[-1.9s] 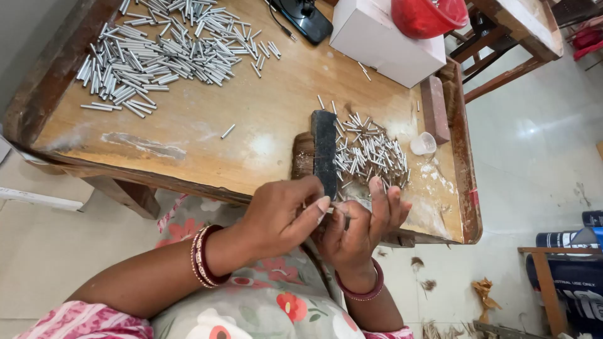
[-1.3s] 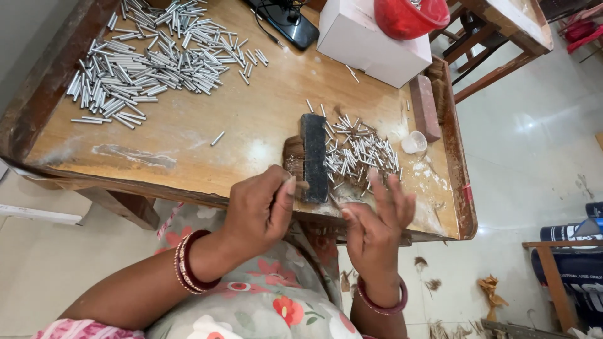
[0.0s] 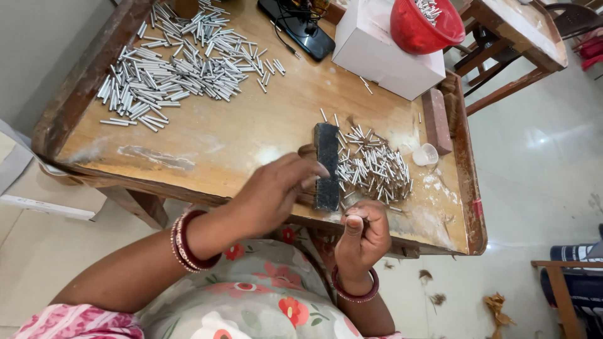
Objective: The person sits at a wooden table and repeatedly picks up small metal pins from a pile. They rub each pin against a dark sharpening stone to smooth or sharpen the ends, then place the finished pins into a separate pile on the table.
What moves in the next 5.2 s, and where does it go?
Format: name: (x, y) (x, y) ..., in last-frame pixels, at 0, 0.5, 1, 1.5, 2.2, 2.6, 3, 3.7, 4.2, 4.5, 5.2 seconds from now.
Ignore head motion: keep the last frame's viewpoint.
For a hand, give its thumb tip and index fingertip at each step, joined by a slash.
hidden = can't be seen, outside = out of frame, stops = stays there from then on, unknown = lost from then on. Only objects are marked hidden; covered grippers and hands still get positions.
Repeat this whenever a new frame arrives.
small silver metal tube: hidden (350, 212) (352, 219) (353, 227) (363, 196) hidden hidden hidden hidden hidden hidden
tuft of brown bristles: (345, 209) (359, 219) (354, 223) (343, 221) (355, 191) hidden hidden hidden hidden hidden hidden
tuft of brown bristles: hidden hidden hidden hidden hidden hidden hidden (305, 199) (334, 212) (331, 223) (328, 216)
left hand: (293, 179)/(314, 167) (339, 205)/(342, 206) (342, 218)/(347, 218) (338, 223)/(340, 223) (328, 190)/(327, 178) (307, 211)/(318, 163) (282, 175)/(273, 130) (302, 205)/(298, 197) (330, 215)/(320, 217) (329, 220)/(322, 221) (323, 213)/(318, 219)
right hand: (352, 218)/(353, 214) (364, 227)/(365, 220) (348, 226)/(361, 222) (343, 231)/(364, 224) (365, 198)/(371, 194) (332, 203)/(339, 194) (322, 206)/(331, 201) (312, 199)/(314, 195) (335, 217)/(343, 215) (343, 222)/(341, 219) (327, 216)/(333, 214)

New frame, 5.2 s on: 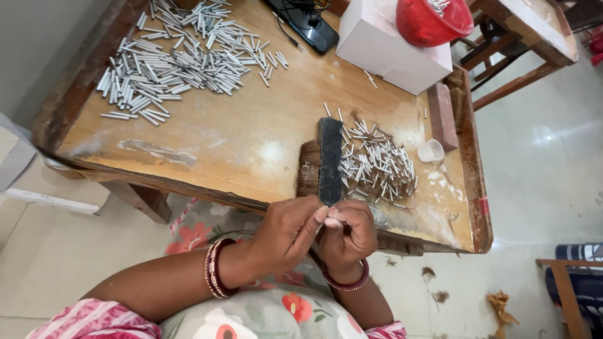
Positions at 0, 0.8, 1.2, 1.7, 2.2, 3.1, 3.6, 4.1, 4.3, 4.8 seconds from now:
small silver metal tube: hidden hidden (267, 140) (350, 214) (351, 220) (351, 229) (350, 225) hidden hidden hidden
pile of silver metal tubes: (173, 63) (173, 63) (173, 63) (173, 63) (173, 63) (173, 63) (173, 63) (205, 48) (216, 48) (235, 45)
tuft of brown bristles: (329, 214) (351, 214) (345, 211) (358, 220) (354, 224) (342, 222) (342, 219) hidden hidden hidden
left hand: (324, 211)/(319, 217) (169, 89)/(169, 87) (257, 143)/(263, 140) (338, 204)/(341, 207) (340, 215)/(343, 216) (339, 223)/(345, 225) (341, 220)/(345, 222) (211, 122)/(143, 52) (231, 102)/(178, 30) (271, 99)/(258, 60)
right hand: (328, 214)/(334, 213) (364, 219)/(366, 214) (353, 218)/(357, 214) (367, 227)/(365, 219) (346, 223)/(360, 220) (355, 226)/(361, 228) (352, 222)/(356, 223) (377, 178)/(402, 159) (376, 180)/(401, 161) (371, 185)/(397, 166)

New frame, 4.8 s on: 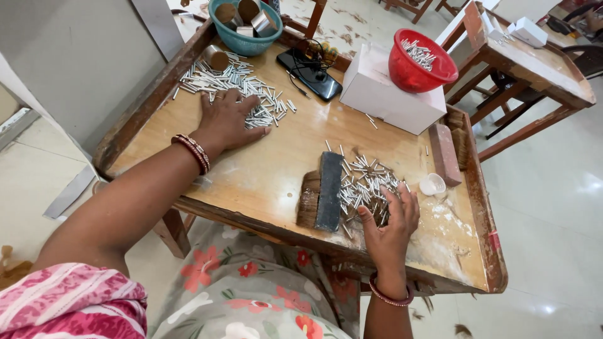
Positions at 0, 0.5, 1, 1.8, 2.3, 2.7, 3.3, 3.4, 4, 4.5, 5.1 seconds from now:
pile of silver metal tubes: (240, 92) (242, 109) (226, 128) stops
left hand: (267, 133)/(258, 102) (255, 149)/(251, 132) (304, 233)/(317, 166) (314, 184)/(306, 153) (287, 168)/(289, 139) (275, 173)/(273, 157) (277, 174)/(278, 168) (279, 174)/(281, 169) (281, 181)/(284, 171) (281, 200)/(294, 173) (297, 231)/(295, 222)
right hand: (359, 208)/(383, 190) (357, 207)/(382, 189) (359, 208)/(382, 191) (318, 233)/(321, 201) (409, 234)/(416, 220) (474, 266)/(474, 248) (460, 236)/(455, 224) (459, 232)/(453, 220) (317, 224)/(320, 221) (303, 228)/(305, 221) (307, 225)/(311, 224)

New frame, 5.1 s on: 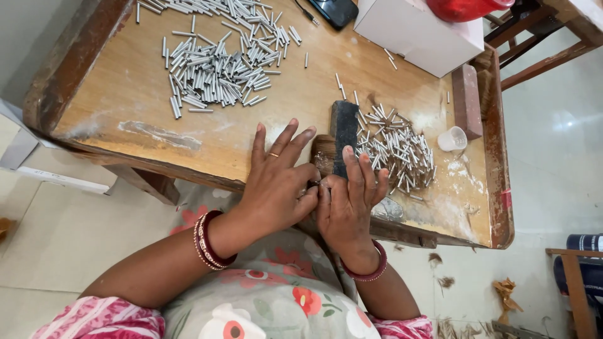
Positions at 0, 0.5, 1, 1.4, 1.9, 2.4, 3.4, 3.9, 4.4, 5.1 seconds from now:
small silver metal tube: hidden hidden hidden hidden hidden (364, 189) (366, 216) (368, 225) (367, 198) hidden
tuft of brown bristles: (316, 185) (351, 203) (363, 204) (344, 212) (359, 204) (368, 207) (372, 224) (359, 216) (361, 194) hidden
left hand: (313, 191)/(310, 181) (341, 206)/(329, 206) (325, 197)/(318, 200) (344, 214)/(334, 218) (250, 105)/(255, 102) (352, 195)/(360, 188) (354, 211)/(357, 212) (356, 219)/(359, 220) (352, 204)/(355, 195) (323, 173)/(318, 127)
right hand: (324, 184)/(327, 182) (352, 209)/(359, 206) (370, 210)/(368, 207) (342, 221)/(347, 209) (369, 213)/(371, 208) (376, 218)/(372, 212) (364, 229)/(384, 220) (372, 222)/(377, 222) (378, 199)/(384, 197) (346, 199)/(354, 191)

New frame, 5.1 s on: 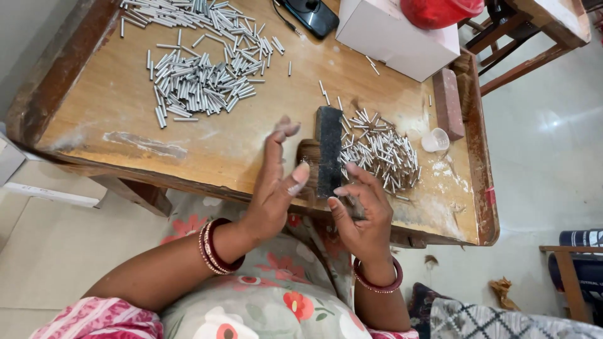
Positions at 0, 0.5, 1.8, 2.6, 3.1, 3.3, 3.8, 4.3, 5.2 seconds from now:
small silver metal tube: hidden hidden hidden hidden hidden hidden (348, 178) (350, 205) (354, 220)
tuft of brown bristles: hidden hidden (333, 214) (333, 210) (352, 205) (350, 207) (355, 202) (358, 213) (346, 214)
left hand: (305, 173)/(299, 128) (283, 184)/(283, 152) (334, 213)/(326, 215) (325, 203)/(318, 212) (247, 92)/(248, 88) (244, 95)/(245, 91) (334, 179)/(341, 170) (336, 196)/(339, 198) (340, 215)/(341, 215)
right hand: (331, 199)/(339, 190) (308, 191)/(309, 188) (343, 213)/(341, 209) (336, 211)/(337, 209) (363, 212)/(365, 205) (363, 213)/(367, 205) (361, 211)/(359, 206) (364, 220)/(365, 210) (357, 223)/(370, 219)

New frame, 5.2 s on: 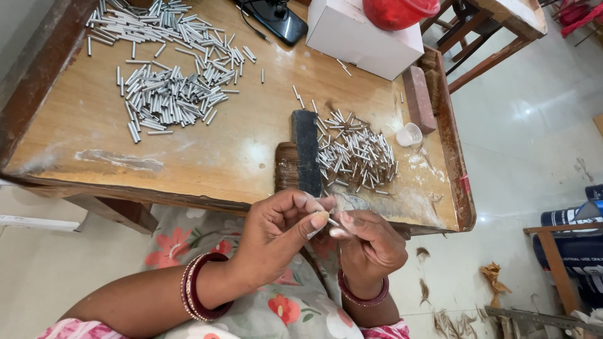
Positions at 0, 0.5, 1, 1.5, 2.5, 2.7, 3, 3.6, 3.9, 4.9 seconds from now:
small silver metal tube: (333, 221) (329, 221) (334, 182) hidden hidden hidden hidden hidden hidden hidden
tuft of brown bristles: (325, 216) (323, 216) (329, 178) hidden hidden hidden hidden hidden hidden hidden
tuft of brown bristles: hidden hidden hidden hidden (291, 204) (320, 204) (316, 210) (305, 208) (304, 214) (324, 202)
left hand: (319, 217)/(320, 217) (318, 221)/(324, 221) (308, 196)/(310, 182) (310, 201)/(286, 146) (277, 205)/(276, 201) (279, 205)/(277, 188) (313, 214)/(302, 218) (293, 205)/(289, 212) (301, 216)/(293, 224) (245, 150)/(253, 138)
right hand: (336, 224)/(348, 219) (333, 218)/(338, 220) (340, 187)/(345, 185) (314, 203)/(318, 192) (299, 198)/(303, 195) (321, 209)/(327, 202) (319, 220)/(328, 216) (317, 222)/(324, 205) (302, 218)/(311, 213) (334, 211)/(337, 205)

